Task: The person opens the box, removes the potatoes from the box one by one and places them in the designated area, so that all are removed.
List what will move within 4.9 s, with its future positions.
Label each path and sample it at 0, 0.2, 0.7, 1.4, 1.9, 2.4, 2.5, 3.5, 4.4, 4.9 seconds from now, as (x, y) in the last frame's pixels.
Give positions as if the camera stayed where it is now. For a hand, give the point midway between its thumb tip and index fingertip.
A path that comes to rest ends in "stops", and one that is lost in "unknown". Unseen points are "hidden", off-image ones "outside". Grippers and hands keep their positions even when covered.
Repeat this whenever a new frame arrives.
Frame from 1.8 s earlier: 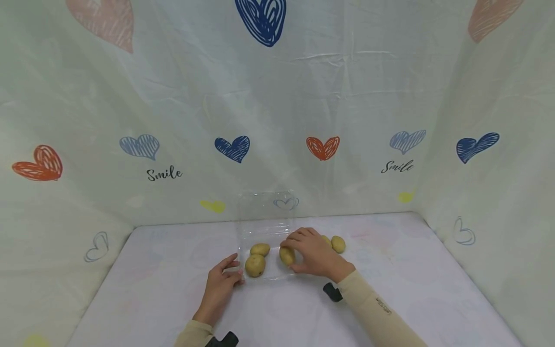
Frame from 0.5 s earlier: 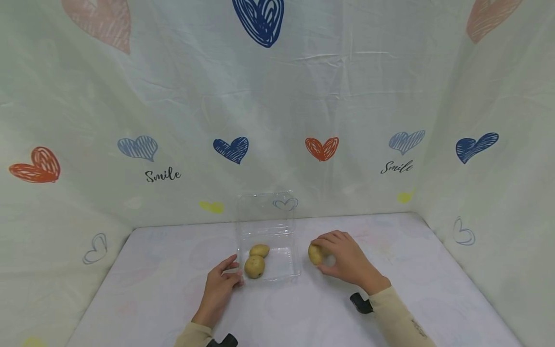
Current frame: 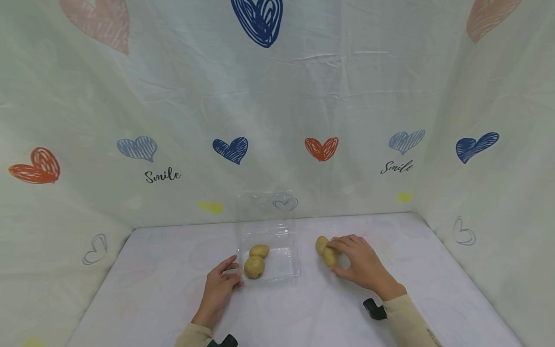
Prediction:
oblong yellow potato: (330, 256) (335, 256) (346, 254) (358, 252) (362, 253) (366, 251) (366, 251) (359, 246) stops
right hand: (329, 259) (335, 258) (344, 256) (356, 256) (361, 255) (365, 253) (365, 253) (358, 248) (354, 247) (354, 246)

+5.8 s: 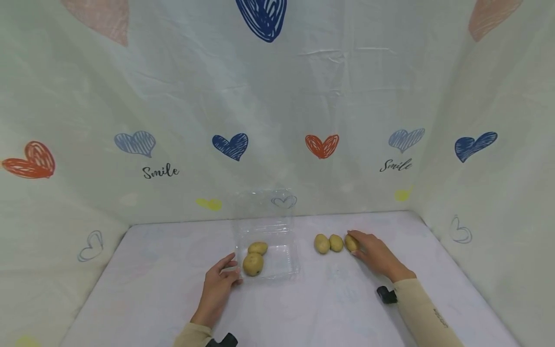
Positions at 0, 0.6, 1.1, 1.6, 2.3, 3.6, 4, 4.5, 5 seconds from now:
right hand: (351, 245) (341, 241) (311, 248) (288, 254) (260, 262) (245, 270) (248, 269) (252, 271) (258, 271)

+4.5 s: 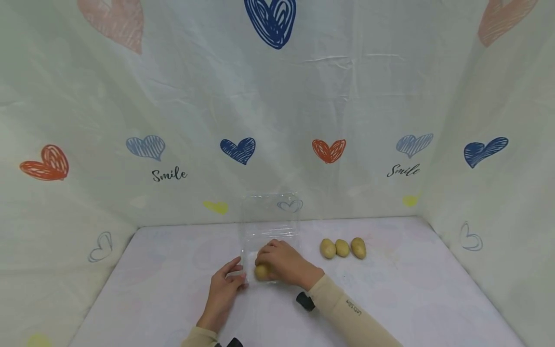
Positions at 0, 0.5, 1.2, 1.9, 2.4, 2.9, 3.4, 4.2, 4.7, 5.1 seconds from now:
large round potato: (262, 272) (269, 271) (291, 256) (324, 253) (334, 263) (334, 272) (334, 271) (334, 268) stops
right hand: (257, 274) (264, 274) (288, 261) (322, 257) (332, 267) (333, 273) (333, 273) (333, 266) (334, 265) (325, 260)

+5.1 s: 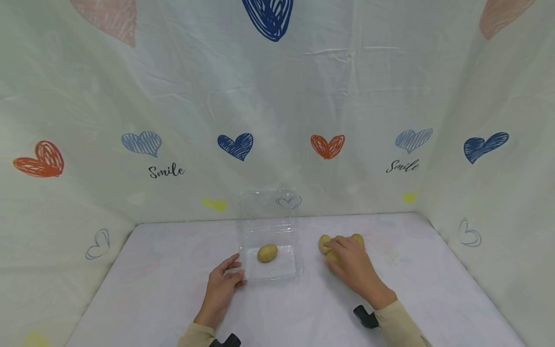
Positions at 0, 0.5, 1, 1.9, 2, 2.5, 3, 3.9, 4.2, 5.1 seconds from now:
small oval potato: (267, 253) (267, 253) (267, 253) (267, 253) (267, 253) (265, 253) (264, 258) (264, 262) (264, 264) (294, 257)
right hand: (324, 256) (297, 254) (275, 255) (266, 258) (266, 259) (264, 259) (261, 263) (260, 265) (260, 267) (288, 261)

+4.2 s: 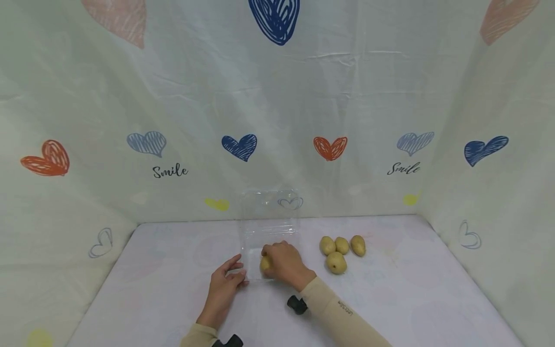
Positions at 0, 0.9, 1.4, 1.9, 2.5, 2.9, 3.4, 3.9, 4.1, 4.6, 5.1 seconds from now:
small oval potato: (266, 264) (296, 257) (317, 257) (339, 258) (353, 261) stops
right hand: (262, 268) (290, 261) (311, 261) (335, 261) (350, 263) stops

